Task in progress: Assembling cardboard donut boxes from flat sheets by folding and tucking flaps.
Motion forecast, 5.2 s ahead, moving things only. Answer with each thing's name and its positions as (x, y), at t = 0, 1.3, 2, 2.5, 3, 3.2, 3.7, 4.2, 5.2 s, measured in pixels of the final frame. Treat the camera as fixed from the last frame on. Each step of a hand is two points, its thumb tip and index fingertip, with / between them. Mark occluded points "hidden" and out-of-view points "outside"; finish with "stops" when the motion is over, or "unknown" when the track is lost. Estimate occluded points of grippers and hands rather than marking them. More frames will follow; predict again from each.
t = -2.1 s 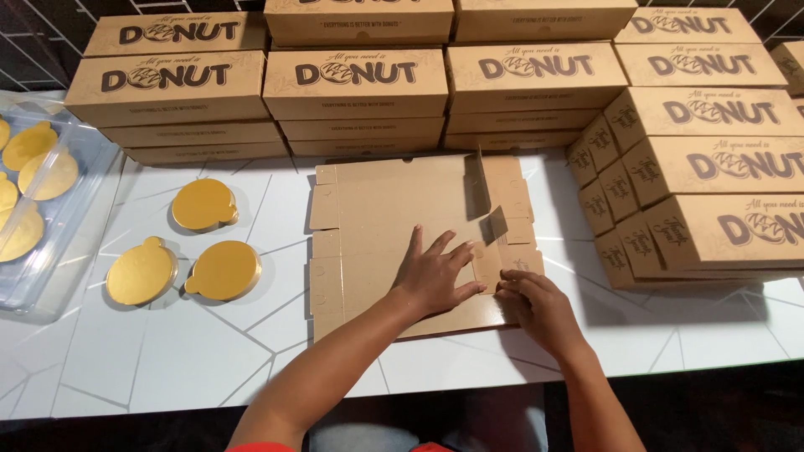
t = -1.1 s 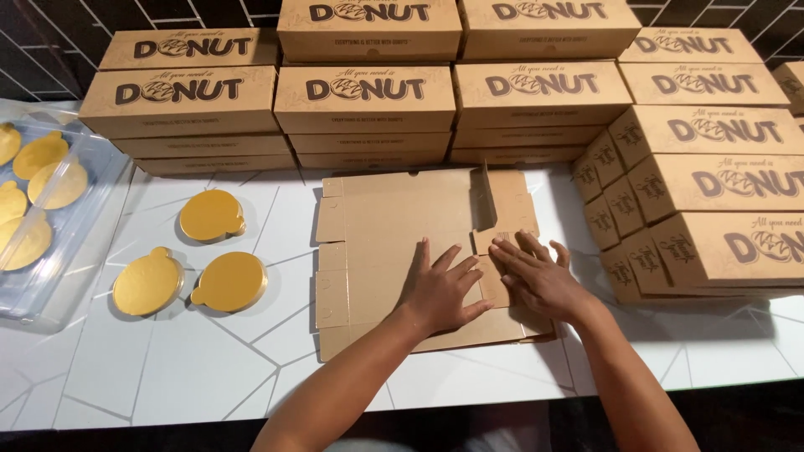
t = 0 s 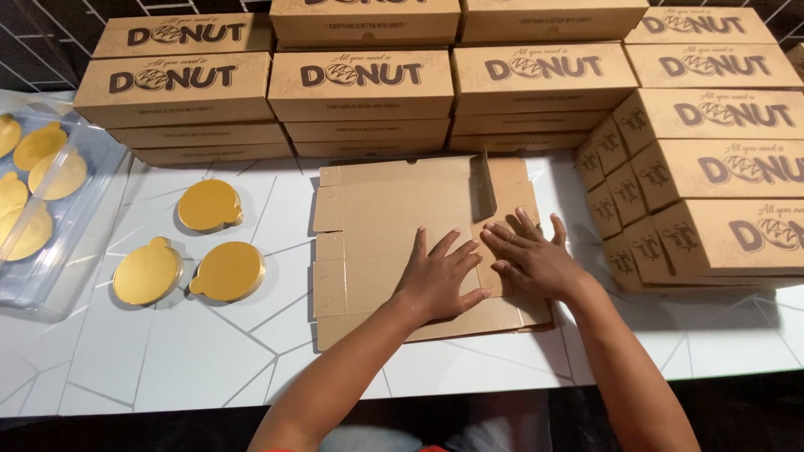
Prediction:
left hand: (486, 291)/(477, 260) (488, 294)/(479, 261) (488, 295)/(477, 257) (489, 298)/(479, 257) (489, 298)/(478, 261) (489, 298)/(477, 262) (491, 299)/(478, 262) (489, 297)/(477, 262) (333, 177)/(321, 181)
right hand: (495, 265)/(485, 236) (500, 289)/(492, 259) (509, 319)/(505, 307) (507, 323)/(501, 293) (495, 266)/(490, 242) (495, 290)/(493, 260) (490, 288)/(489, 262) (489, 261)/(487, 235) (490, 262)/(490, 238)

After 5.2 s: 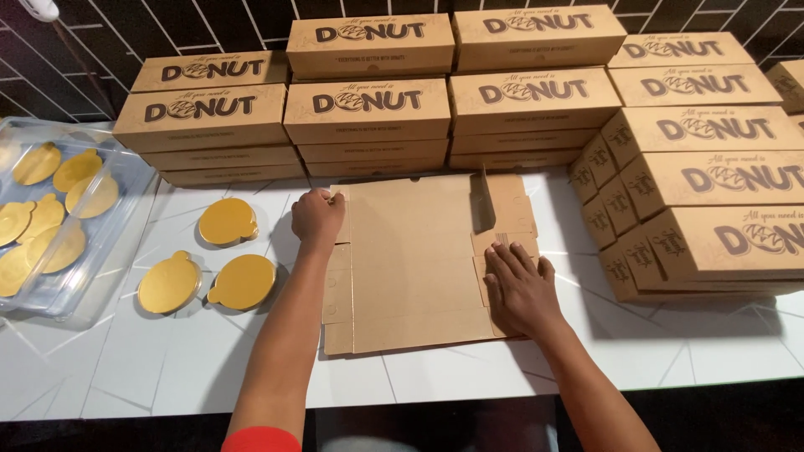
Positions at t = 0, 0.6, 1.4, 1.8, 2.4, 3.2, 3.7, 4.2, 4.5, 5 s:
left hand: (340, 198)/(329, 201) (372, 196)/(359, 196) (374, 205)/(356, 193) (330, 218)/(317, 209) (351, 216)/(353, 206) (361, 234)/(357, 204) (353, 220)/(357, 203) (342, 254)/(312, 222) (341, 274)/(315, 240) (359, 270)/(360, 255)

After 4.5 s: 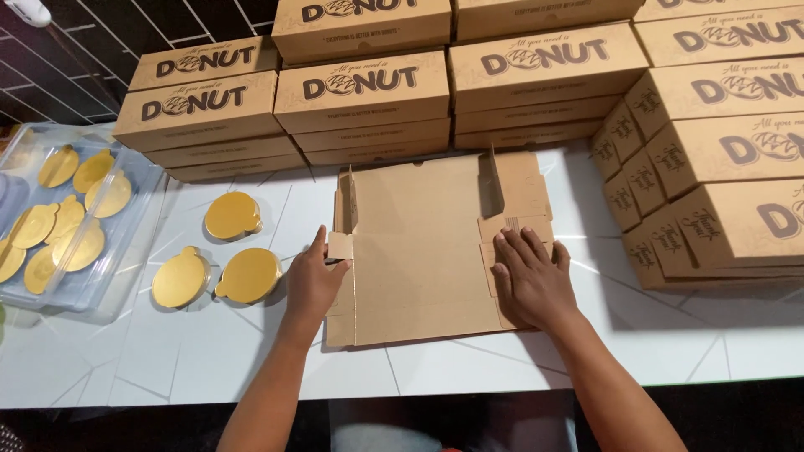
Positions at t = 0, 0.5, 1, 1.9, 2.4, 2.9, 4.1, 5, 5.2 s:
left hand: (346, 264)/(319, 230) (363, 260)/(366, 243) (364, 266)/(367, 249) (342, 291)/(316, 260) (367, 291)/(370, 274) (363, 295)/(367, 277) (365, 296)/(372, 289) (359, 297)/(372, 277) (363, 301)/(374, 287)

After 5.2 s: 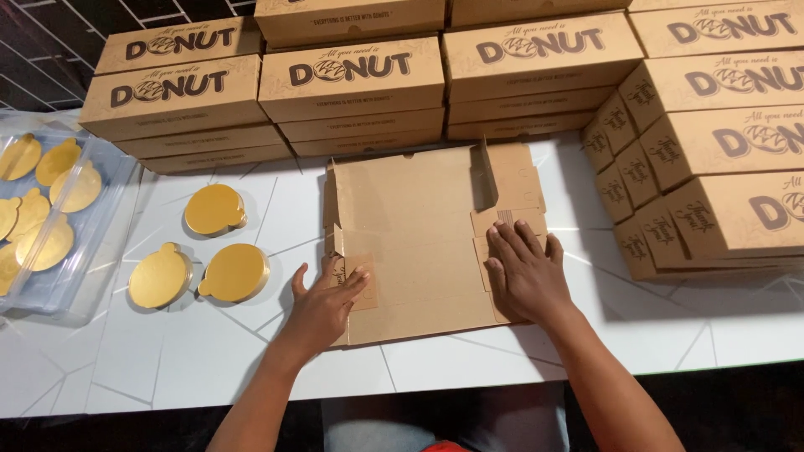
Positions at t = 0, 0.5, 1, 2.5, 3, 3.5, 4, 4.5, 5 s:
left hand: (356, 297)/(366, 282) (357, 296)/(368, 283) (356, 296)/(365, 283) (354, 290)/(365, 278) (331, 319)/(318, 299) (326, 307)/(308, 281) (340, 312)/(343, 293) (352, 321)/(356, 303) (357, 327)/(361, 309)

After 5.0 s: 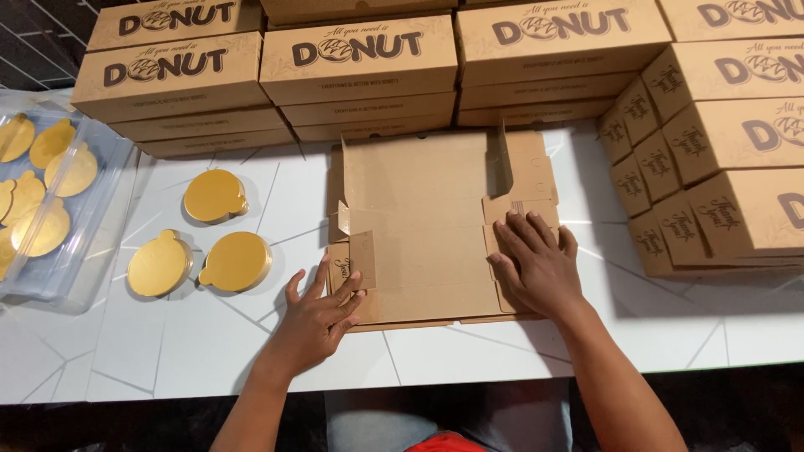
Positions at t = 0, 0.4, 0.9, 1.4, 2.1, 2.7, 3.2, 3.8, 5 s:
left hand: (361, 317)/(366, 299) (364, 309)/(362, 296) (362, 312)/(362, 297) (364, 309)/(368, 277) (374, 315)/(368, 259) (378, 286)/(366, 252) (372, 285)/(371, 258) (365, 266)/(338, 232) (387, 256)/(368, 230)
right hand: (495, 255)/(499, 226) (495, 255)/(498, 225) (495, 254)/(499, 225) (496, 254)/(499, 226) (495, 254)/(498, 224) (495, 255)/(498, 225) (490, 253)/(497, 226) (480, 240)/(488, 214) (477, 253)/(488, 220)

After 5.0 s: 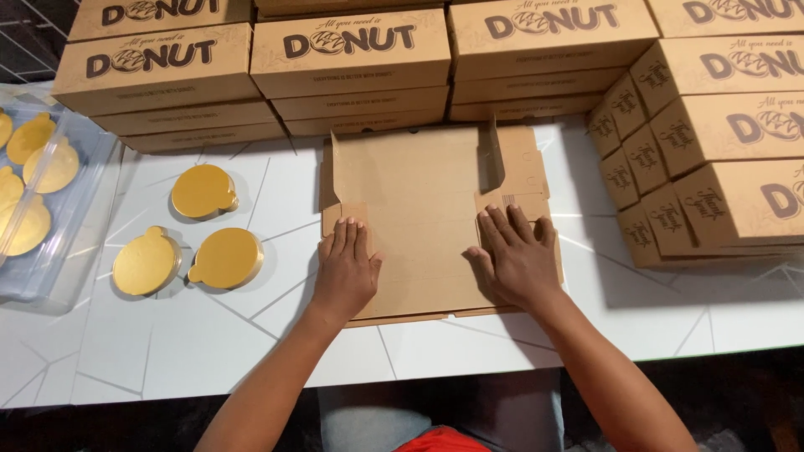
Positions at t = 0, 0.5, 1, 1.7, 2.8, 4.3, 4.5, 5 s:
left hand: (382, 253)/(362, 227) (397, 266)/(363, 232) (372, 243)/(362, 233) (360, 232)/(361, 203) (359, 194)/(356, 176) (349, 182)/(344, 158) (389, 291)/(403, 265) (353, 320)/(346, 281)
right hand: (472, 249)/(481, 217) (485, 242)/(485, 222) (479, 224)/(480, 208) (469, 213)/(479, 175) (481, 179)/(480, 167) (487, 189)/(496, 161) (485, 247)/(476, 221) (513, 308)/(527, 265)

